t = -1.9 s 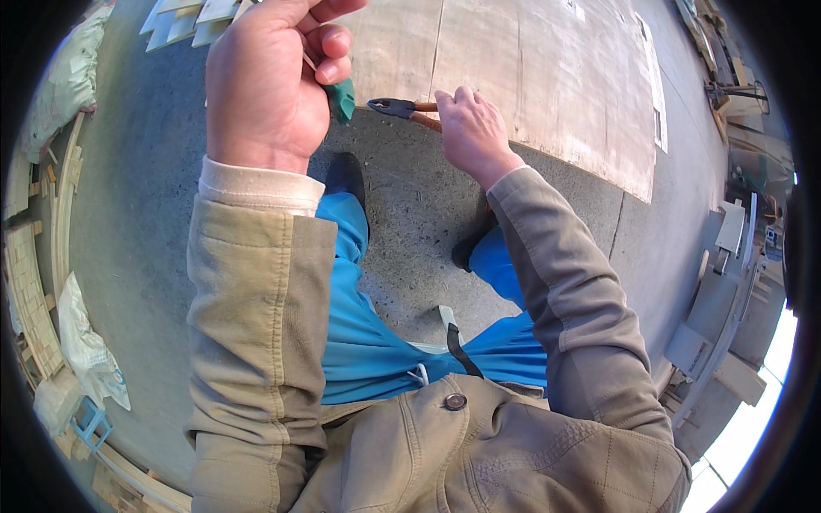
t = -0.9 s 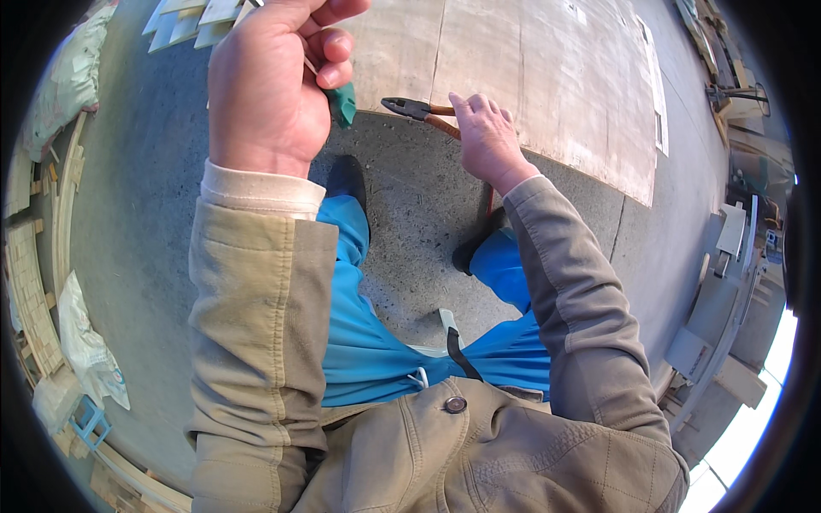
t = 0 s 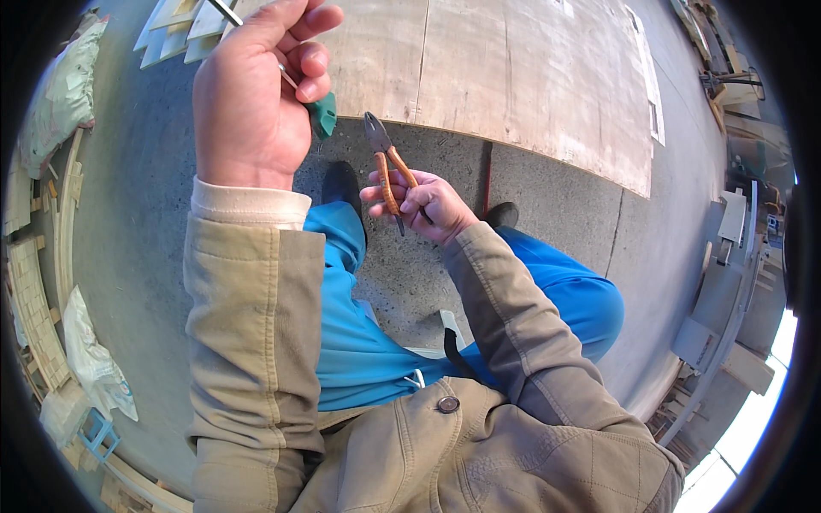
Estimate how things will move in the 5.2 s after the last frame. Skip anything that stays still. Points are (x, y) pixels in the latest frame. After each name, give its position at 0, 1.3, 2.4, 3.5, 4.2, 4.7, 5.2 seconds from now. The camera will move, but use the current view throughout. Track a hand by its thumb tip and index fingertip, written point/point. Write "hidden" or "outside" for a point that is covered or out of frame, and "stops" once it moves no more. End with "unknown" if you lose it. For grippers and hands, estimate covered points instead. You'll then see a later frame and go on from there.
orange-handled pliers: (386, 156) (380, 155) (381, 154) (395, 168) (380, 134) stops
green-handled screwdriver: (287, 77) (288, 77) hidden (291, 78) (273, 87) stops
right hand: (413, 210)/(375, 175) (393, 197)/(370, 180) (392, 191)/(369, 178) (403, 203)/(388, 189) (393, 183)/(389, 128) (397, 177)/(392, 122) (399, 171)/(394, 115)

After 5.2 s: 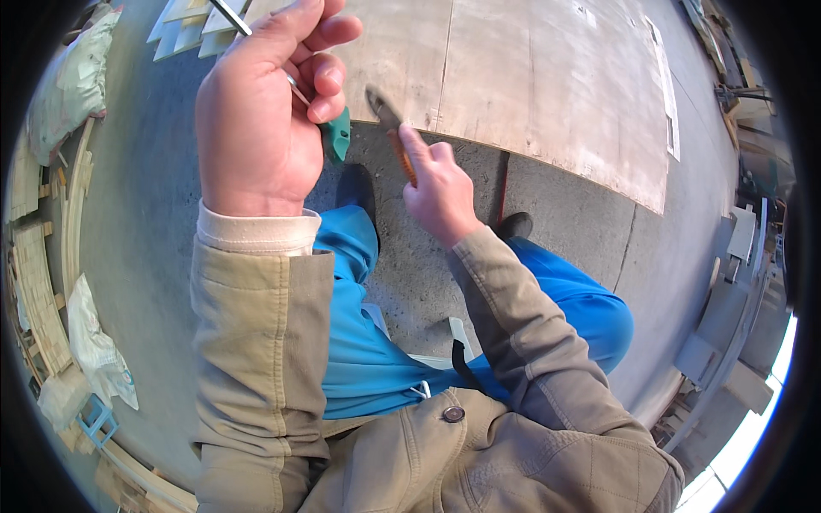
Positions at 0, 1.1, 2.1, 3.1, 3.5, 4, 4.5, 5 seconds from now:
orange-handled pliers: (396, 135) (416, 132) (410, 129) (470, 213) (531, 236) (524, 210) (517, 187) (518, 156)
green-handled screwdriver: (296, 90) (291, 92) (299, 90) (295, 58) (359, 77) (454, 113) (505, 61) (512, 58)
left hand: (295, 3)/(327, 7) (291, 5)/(325, 7) (302, 3)/(336, 7) (331, 1)/(346, 6) (404, 45)/(408, 51) (500, 112)/(493, 106) (560, 57)/(553, 58) (569, 53)/(561, 56)
right hand: (416, 180)/(414, 123) (415, 186)/(426, 132) (411, 182)/(429, 127) (459, 271)/(449, 241) (512, 286)/(503, 251) (504, 248)/(507, 234) (533, 214)/(534, 204) (555, 167)/(549, 167)

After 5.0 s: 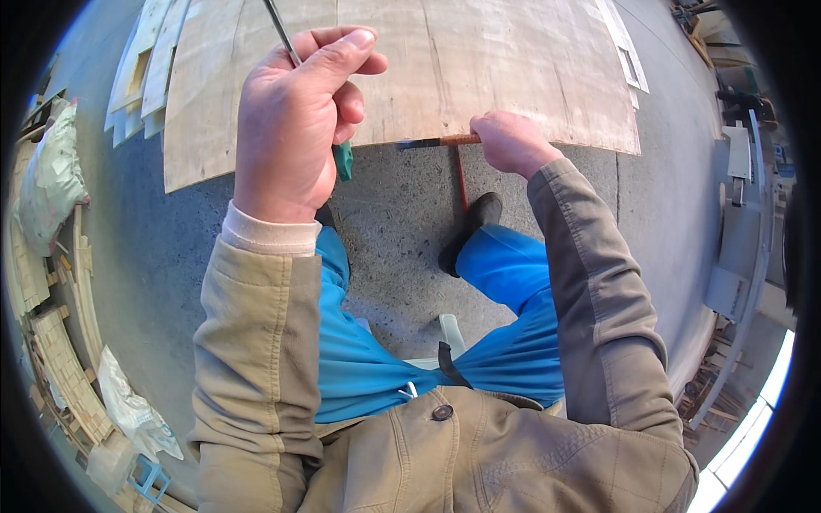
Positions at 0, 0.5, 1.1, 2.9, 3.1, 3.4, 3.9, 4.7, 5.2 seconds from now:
orange-handled pliers: (445, 141) (453, 136) (443, 174) (409, 174) (409, 174) (406, 176) (413, 187) (415, 150) (395, 155)
green-handled screwdriver: (304, 74) (306, 77) (306, 80) (307, 95) (309, 93) (308, 93) (300, 88) (289, 94) (288, 100)
left hand: (358, 33)/(367, 38) (356, 35)/(372, 40) (358, 36)/(367, 42) (355, 50)/(366, 51) (355, 49)/(366, 50) (354, 51)/(366, 50) (351, 47)/(364, 49) (338, 52)/(353, 54) (340, 57)/(354, 60)
right hand: (487, 139)/(484, 141) (498, 140)/(492, 141) (450, 220)/(442, 204) (412, 222)/(387, 195) (407, 221)/(387, 199) (400, 227)/(385, 206) (412, 239)/(401, 219) (418, 192)/(436, 166) (409, 199)/(422, 170)

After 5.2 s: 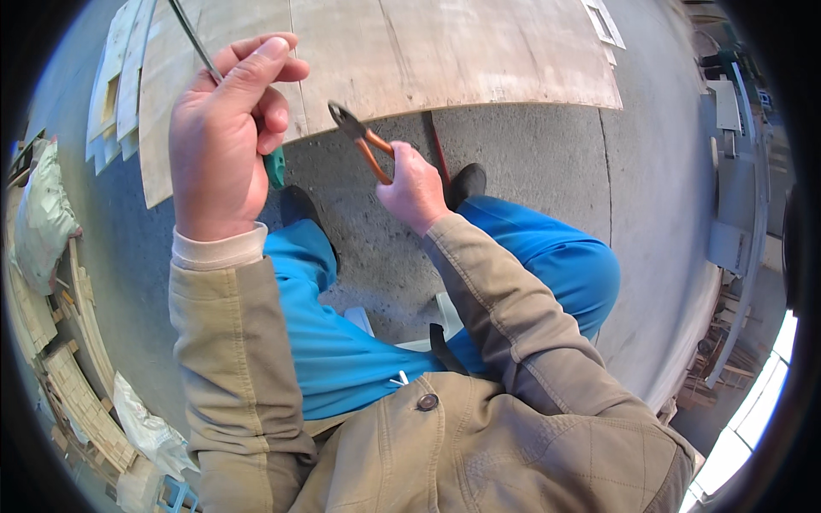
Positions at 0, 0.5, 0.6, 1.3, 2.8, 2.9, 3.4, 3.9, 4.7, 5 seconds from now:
orange-handled pliers: (363, 136) (392, 132) (411, 122) (400, 122) (416, 101) (431, 98) (396, 119) (415, 107) (385, 110) (395, 107)
green-handled screwdriver: (227, 92) (225, 89) (226, 88) (223, 92) (234, 89) (235, 91) (227, 97) (231, 92) (220, 93) (200, 101)
left hand: (268, 42)/(287, 43) (269, 38)/(285, 40) (271, 41)/(288, 40) (268, 42)/(287, 44) (280, 38)/(296, 40) (281, 38)/(297, 40) (274, 43)/(290, 43) (280, 42)/(295, 41) (261, 42)/(279, 37) (232, 48)/(254, 42)
right hand: (384, 179)/(392, 147) (391, 184)/(405, 151) (396, 176)/(414, 143) (395, 171)/(414, 133) (404, 150)/(426, 122) (411, 148)/(435, 120) (398, 169)/(418, 140) (402, 153)/(426, 129) (441, 125)/(432, 111) (445, 121)/(441, 111)

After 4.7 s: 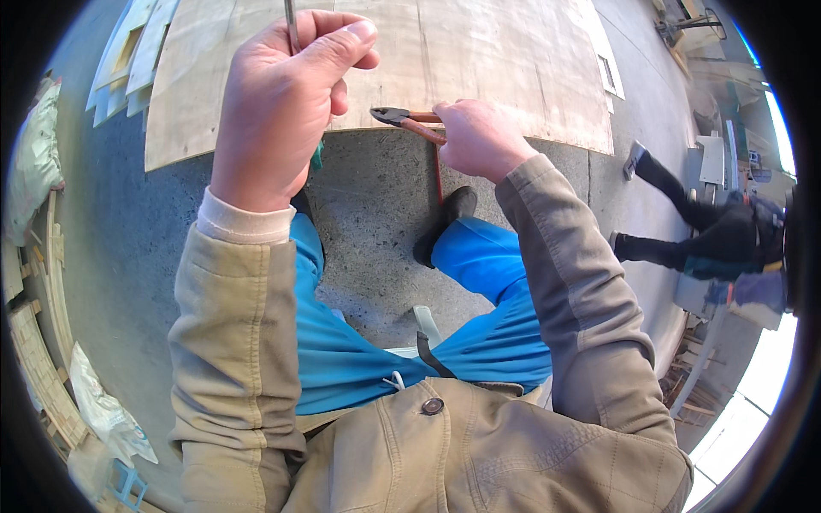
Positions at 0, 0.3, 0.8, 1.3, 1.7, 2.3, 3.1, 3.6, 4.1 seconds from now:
orange-handled pliers: (410, 121) (420, 120) (413, 112) (452, 114) (522, 159) (517, 167) (483, 161) (436, 139) (434, 137)
green-handled screwdriver: (296, 60) (274, 61) (282, 61) (289, 63) (355, 160) (360, 149) (366, 151) stops
left hand: (359, 26)/(367, 27) (333, 21)/(344, 24) (343, 22)/(353, 25) (349, 31)/(354, 32) (374, 134)/(375, 140) (364, 122)/(372, 126) (365, 124)/(384, 125) (356, 129)/(388, 129) (357, 128)/(388, 129)
right hand: (461, 145)/(453, 131) (465, 143)/(461, 132) (461, 136)/(458, 125) (493, 150)/(489, 128) (529, 209)/(534, 175) (529, 215)/(534, 180) (493, 203)/(490, 177) (466, 164)/(461, 143) (465, 167)/(461, 148)

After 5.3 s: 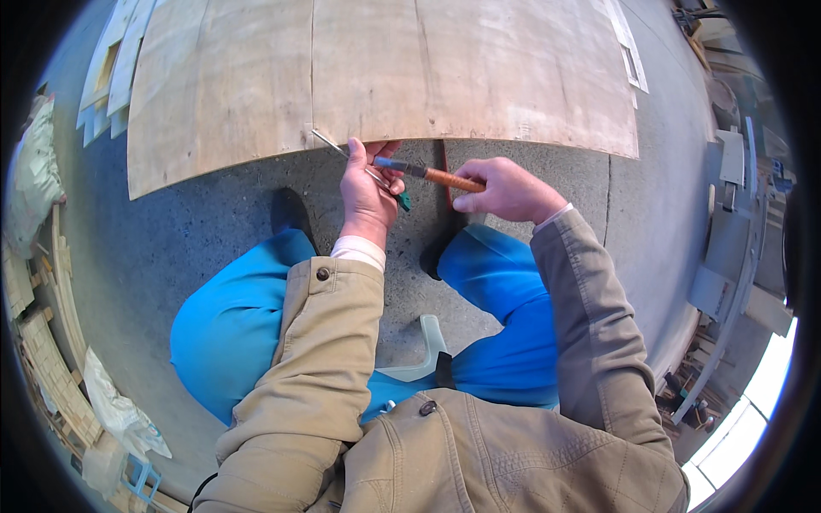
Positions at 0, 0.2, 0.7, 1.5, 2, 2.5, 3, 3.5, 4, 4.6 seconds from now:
orange-handled pliers: (430, 174) (436, 182) (423, 159) (430, 173) (421, 175) (431, 154) (432, 141) (405, 144) (403, 151) (422, 154)
green-handled screwdriver: (363, 168) (364, 170) (309, 170) (216, 160) (210, 168) (213, 159) (232, 169) (188, 208) (177, 213) (185, 213)
left hand: (346, 137)/(385, 135) (357, 140)/(386, 144) (329, 136)/(340, 138) (234, 92)/(272, 87) (227, 99)/(267, 92) (248, 93)/(280, 95) (271, 110)/(303, 111) (205, 127)/(254, 112) (191, 141)/(245, 119) (199, 141)/(243, 125)
right hand: (458, 205)/(462, 189) (451, 215)/(457, 212) (437, 197)/(448, 187) (431, 209)/(440, 210) (421, 209)/(427, 213) (431, 194)/(438, 178) (445, 185)/(465, 150) (414, 195)/(434, 176) (419, 192)/(435, 172) (408, 198)/(438, 186)

